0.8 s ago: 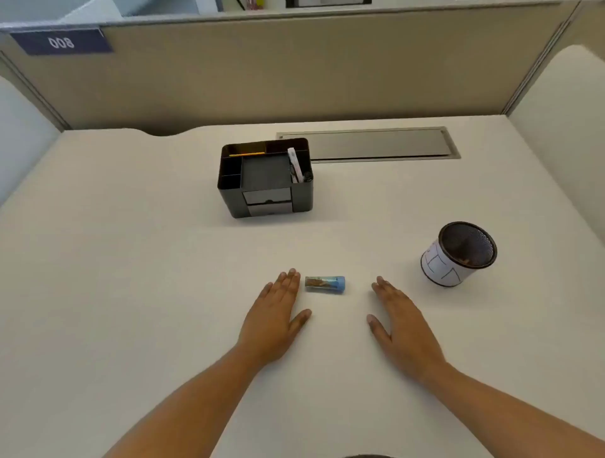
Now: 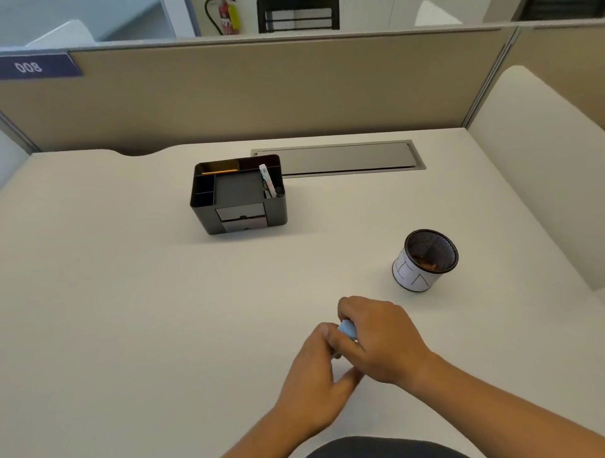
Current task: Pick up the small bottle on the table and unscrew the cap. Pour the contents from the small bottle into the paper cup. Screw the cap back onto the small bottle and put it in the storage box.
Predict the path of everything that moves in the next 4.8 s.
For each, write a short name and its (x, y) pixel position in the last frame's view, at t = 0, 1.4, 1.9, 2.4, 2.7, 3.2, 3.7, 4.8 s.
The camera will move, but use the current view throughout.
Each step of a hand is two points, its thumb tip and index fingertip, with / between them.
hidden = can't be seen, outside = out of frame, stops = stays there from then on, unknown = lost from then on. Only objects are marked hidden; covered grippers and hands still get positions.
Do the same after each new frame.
small clear blue bottle: (337, 351) (395, 263) (423, 240) (400, 250) (346, 297) (297, 316) (286, 326) (302, 323)
light blue bottle cap: (348, 329) (413, 350) (412, 348) (408, 320) (400, 292) (333, 308) (318, 314) (323, 312)
left hand: (367, 360)/(356, 332) (387, 268)/(386, 269) (423, 243)/(427, 230) (398, 261)/(402, 243) (346, 308)/(345, 288) (302, 325)/(297, 304) (295, 335)/(291, 310) (292, 315)/(311, 322)
right hand: (325, 323)/(349, 332) (413, 322)/(419, 354) (411, 324)/(421, 351) (402, 323)/(405, 315) (393, 309)/(397, 282) (331, 323)/(325, 299) (318, 326)/(308, 300) (319, 322)/(311, 304)

